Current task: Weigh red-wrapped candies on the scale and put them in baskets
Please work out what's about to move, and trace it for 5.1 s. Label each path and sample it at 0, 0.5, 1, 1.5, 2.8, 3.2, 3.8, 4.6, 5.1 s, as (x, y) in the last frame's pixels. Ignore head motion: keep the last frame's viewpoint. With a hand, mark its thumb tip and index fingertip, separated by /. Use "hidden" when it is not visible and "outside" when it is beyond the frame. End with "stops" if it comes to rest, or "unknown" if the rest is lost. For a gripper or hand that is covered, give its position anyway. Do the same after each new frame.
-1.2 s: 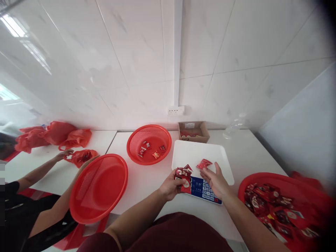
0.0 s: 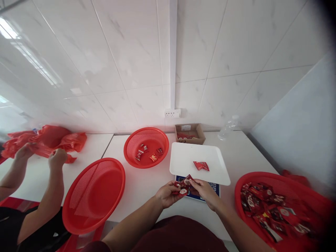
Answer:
dark red candy with white lettering: (189, 181) (188, 157) stops
red candy with round white logo: (183, 191) (189, 198) (199, 195) (201, 170) stops
small red and white candy: hidden hidden (184, 181) (175, 185) hidden (197, 160) stops
left hand: (182, 189)/(178, 184) (186, 187)/(181, 184) (187, 170)/(185, 168) (181, 187)/(175, 181) (206, 169)/(202, 155) (195, 188)/(194, 175) (189, 189)/(188, 177) unknown
right hand: (188, 179)/(185, 182) (184, 190)/(181, 183) (198, 190)/(197, 186) (204, 176)/(208, 171) unknown

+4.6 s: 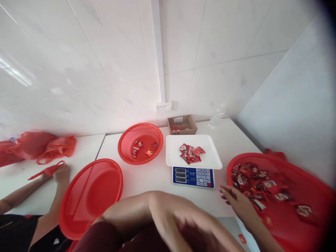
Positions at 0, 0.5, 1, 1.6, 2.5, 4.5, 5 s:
red plastic mesh basket: (91, 198) (91, 198) (91, 198) (91, 198) (100, 190) (96, 187) (95, 185)
right hand: (222, 189)/(220, 187) (213, 194)/(212, 192) (213, 184)/(210, 182) (210, 177)/(206, 177) (202, 177)/(200, 176) (198, 177)/(197, 176) (198, 177)/(197, 176)

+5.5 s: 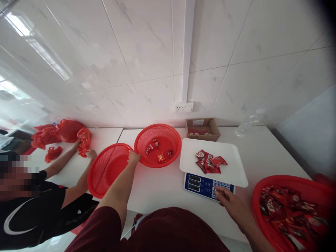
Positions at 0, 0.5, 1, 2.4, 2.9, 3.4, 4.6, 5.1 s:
red plastic mesh basket: (158, 146) (155, 168) (115, 189) (115, 184) stops
red plastic mesh basket: (111, 172) (112, 151) (144, 140) (159, 149) (159, 144) stops
small red and white candy: (209, 159) (209, 159) (209, 159) hidden (193, 145) hidden hidden hidden
left hand: (141, 154)/(131, 149) (134, 157)/(131, 147) (128, 160)/(135, 157) (161, 177)/(163, 172) (161, 176)/(163, 172) (161, 176)/(163, 172) (159, 175)/(163, 172) (158, 171)/(162, 168)
right hand: (216, 190)/(214, 188) (215, 190)/(212, 189) (215, 181)/(214, 178) (203, 154)/(203, 153) (198, 136)/(194, 140) unknown

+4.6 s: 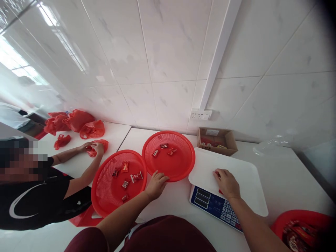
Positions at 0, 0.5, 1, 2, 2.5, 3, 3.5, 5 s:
left hand: (166, 182)/(169, 179) (165, 178)/(168, 175) (165, 174)/(168, 172) (179, 172)/(181, 163) (230, 213)/(234, 202) (314, 245)/(294, 228) (223, 174)/(208, 163) (212, 205)/(206, 201)

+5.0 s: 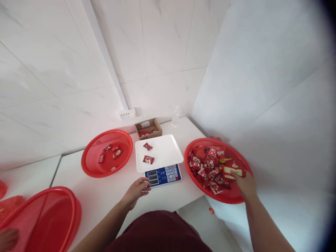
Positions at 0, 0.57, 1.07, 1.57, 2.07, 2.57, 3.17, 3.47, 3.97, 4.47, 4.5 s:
red and cream snack packet: hidden (170, 175) (165, 154) (165, 154) (165, 154) (165, 154) (165, 154) (165, 154) (165, 153) (176, 170) (175, 173)
dark red packet with gold print: hidden (157, 176) (144, 186) (149, 183) (150, 150) (154, 152) stops
red candy packet: hidden hidden (149, 180) (158, 167) (157, 164) stops
left hand: (150, 181)/(149, 181) (159, 170)/(162, 164) (143, 174)/(146, 175) (150, 180)/(149, 175) (154, 152)/(147, 142) (155, 163)/(151, 153) (154, 206)/(153, 201) (157, 185)/(159, 182) (167, 158)/(168, 156) (174, 165)/(177, 166) (174, 166)/(177, 167)

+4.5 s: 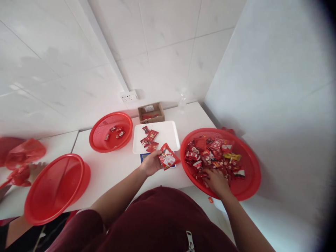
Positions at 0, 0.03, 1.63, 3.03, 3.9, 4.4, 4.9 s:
red plastic mesh basket: (56, 189) (56, 189) (56, 189) (56, 189) (62, 191) (90, 190) (91, 197)
red plastic mesh basket: (111, 132) (111, 132) (111, 132) (111, 132) (111, 132) (111, 134) (95, 138)
left hand: (162, 152)/(167, 153) (162, 153)/(166, 154) (130, 186)/(132, 178) (119, 190)/(121, 183) (92, 181)/(85, 176) (103, 161)/(110, 149) (93, 163)/(95, 153)

